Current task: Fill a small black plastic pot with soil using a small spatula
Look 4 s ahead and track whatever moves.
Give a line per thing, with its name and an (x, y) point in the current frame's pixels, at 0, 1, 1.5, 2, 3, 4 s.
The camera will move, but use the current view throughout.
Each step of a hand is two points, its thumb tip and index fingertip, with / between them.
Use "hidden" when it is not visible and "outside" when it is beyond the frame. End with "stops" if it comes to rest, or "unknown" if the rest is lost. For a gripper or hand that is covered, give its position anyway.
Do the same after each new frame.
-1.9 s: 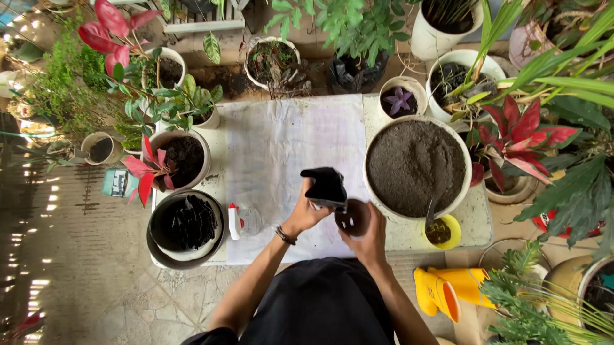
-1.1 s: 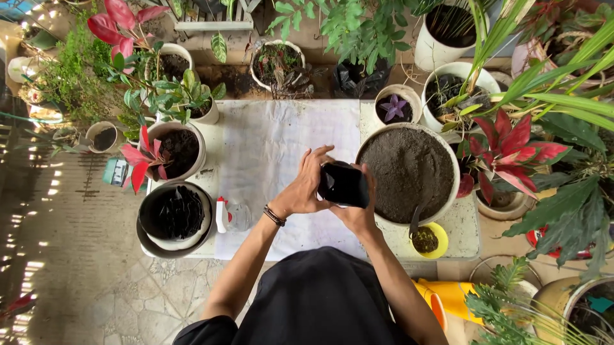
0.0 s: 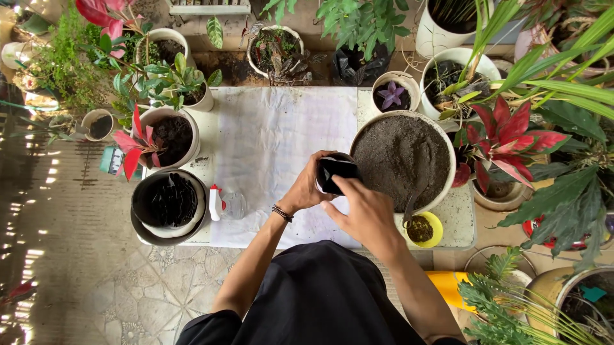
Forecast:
black plastic planting bag: (338, 173) (353, 170) (365, 174) (352, 170) stops
small round plastic pot: (332, 175) (336, 167) (350, 170) (347, 169) stops
left hand: (337, 196)/(331, 153) (347, 191)/(338, 145) (361, 194)/(360, 147) (355, 194)/(355, 147) (353, 192)/(353, 146) (358, 191)/(353, 144)
right hand: (324, 202)/(334, 178) (387, 195)/(392, 182) (393, 182)/(374, 177) (364, 184)/(358, 179) (358, 184)/(356, 183) (366, 165)/(375, 157)

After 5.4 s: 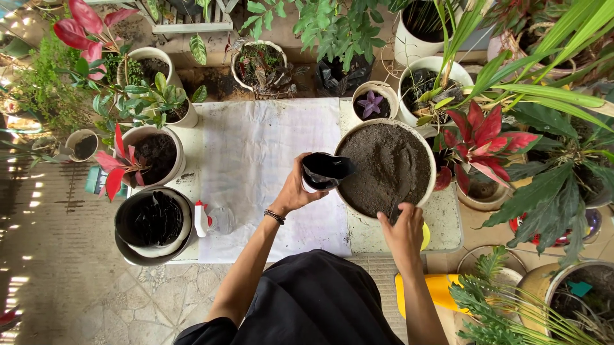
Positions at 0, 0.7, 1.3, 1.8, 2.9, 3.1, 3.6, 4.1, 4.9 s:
black plastic planting bag: (327, 169) (328, 168) (334, 167) (339, 165) (343, 166) (343, 169) (344, 173) (335, 170) (332, 171)
small round plastic pot: (316, 177) (316, 178) (321, 175) (324, 174) (331, 171) (332, 173) (333, 176) (325, 177) (322, 178)
small metal spatula with black handle: (395, 213) (411, 184) (406, 184) (413, 181) (398, 176) (387, 176) (371, 174) (389, 174) (402, 180)
left hand: (329, 194)/(312, 153) (333, 193)/(316, 151) (339, 191)/(323, 148) (339, 189)/(326, 146) (342, 188)/(339, 145) (342, 190)/(340, 147) (343, 193)/(341, 150) (338, 192)/(327, 151) (338, 194)/(324, 151)
right hand: (382, 213)/(400, 208) (415, 211)/(416, 203) (410, 186)/(407, 196) (429, 187)/(428, 203) (418, 170)/(425, 189) (407, 169)/(417, 184) (384, 165)/(400, 184) (411, 168)/(416, 183) (411, 185)/(410, 197)

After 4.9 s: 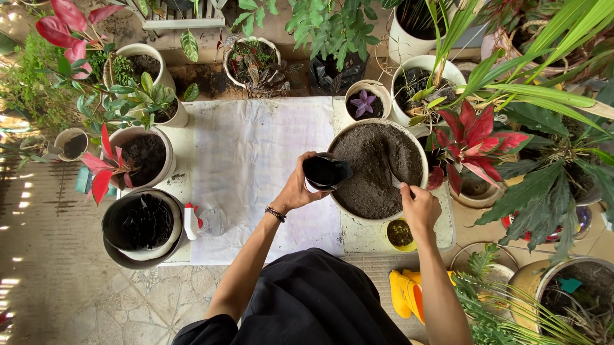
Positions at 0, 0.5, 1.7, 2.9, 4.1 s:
black plastic planting bag: (326, 172) (331, 169) (332, 182) (336, 166) (331, 173)
left hand: (332, 194)/(317, 151) (335, 191)/(323, 149) (338, 201)/(331, 161) (333, 194)/(322, 148) (334, 199)/(330, 156)
right hand: (405, 184)/(404, 196) (411, 183)/(409, 194) (320, 169)/(315, 167) (342, 182)/(350, 187) (331, 185)/(341, 194)

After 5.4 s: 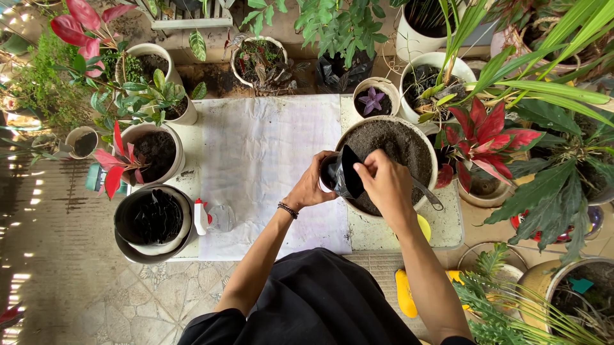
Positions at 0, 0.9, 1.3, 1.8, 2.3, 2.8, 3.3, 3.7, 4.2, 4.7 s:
black plastic planting bag: (346, 172) (343, 187) (346, 180) (347, 180) (340, 174) (343, 172) (346, 168) (351, 168) stops
small metal spatula with black handle: (418, 186) (418, 186) (418, 186) (418, 186) (418, 186) (407, 175) (415, 172) (419, 172) (397, 181) (383, 177)
right hand: (358, 166)/(365, 165) (343, 176)/(332, 161) (342, 213)/(348, 192) (359, 207)/(363, 212) (420, 180)/(425, 171) (422, 186)/(425, 191) (439, 185)/(441, 188) (459, 181)/(459, 182) (422, 178)/(430, 187) (402, 176)/(419, 186)

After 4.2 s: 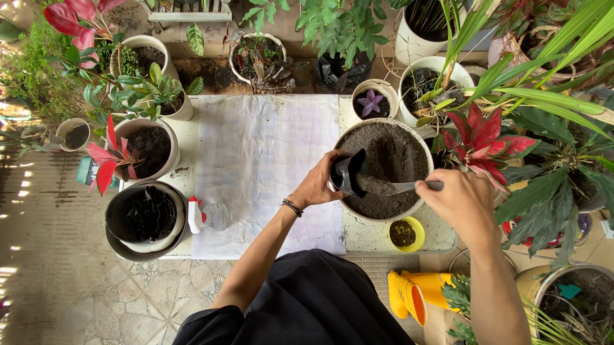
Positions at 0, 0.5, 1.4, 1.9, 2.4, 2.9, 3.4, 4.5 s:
black plastic planting bag: (349, 172) (349, 173) (354, 162) (336, 148) (341, 154) (346, 159) (346, 162) (355, 161)
small round plastic pot: (335, 172) (334, 172) (338, 162) (322, 157) (326, 161) (331, 164) (331, 166) (340, 162)
small metal spatula with black handle: (398, 187) (383, 182) (435, 176) (377, 183) (404, 174) (399, 174) (419, 172) (422, 173)
left hand: (346, 195)/(343, 151) (345, 196)/(343, 153) (351, 185)/(344, 144) (341, 175)/(323, 132) (344, 181)/(328, 139) (348, 185)/(335, 141) (347, 188)/(337, 143) (353, 185)/(347, 140)
right hand: (420, 182)/(427, 191) (400, 179)/(416, 190) (455, 185)/(463, 201) (389, 198)/(388, 202) (414, 194)/(416, 196) (413, 193)/(415, 196) (434, 194)/(436, 195) (450, 189)/(448, 192)

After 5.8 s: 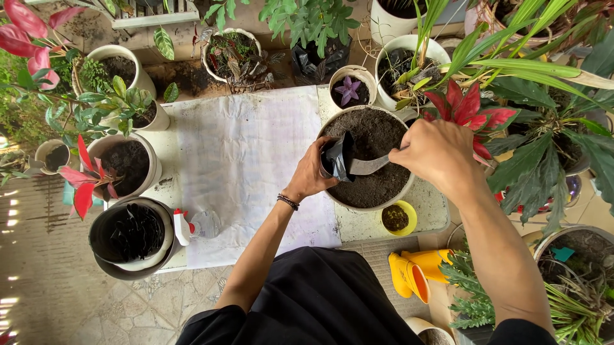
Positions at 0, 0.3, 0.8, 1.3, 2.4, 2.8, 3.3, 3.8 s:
black plastic planting bag: (341, 157) (343, 157) (341, 156) (347, 157) (342, 164) (344, 165) (336, 163) (325, 154)
small round plastic pot: (326, 158) (326, 158) (327, 158) (328, 159) (327, 169) (327, 169) (322, 166) (312, 162)
small metal spatula with black handle: (373, 165) (388, 159) (373, 172) (390, 168) (354, 176) (352, 183) (366, 184) (394, 152)
left hand: (337, 180)/(330, 137) (337, 180)/(330, 136) (340, 180)/(332, 136) (342, 180)/(329, 138) (344, 191)/(332, 144) (341, 192)/(335, 146) (337, 187)/(328, 143) (331, 179)/(315, 139)
right hand: (393, 153)/(403, 161) (408, 159)/(419, 156) (396, 175)/(404, 173) (406, 173)/(420, 176) (365, 174)/(377, 175) (363, 182)/(376, 181) (382, 179)/(393, 182) (425, 158)/(431, 157)

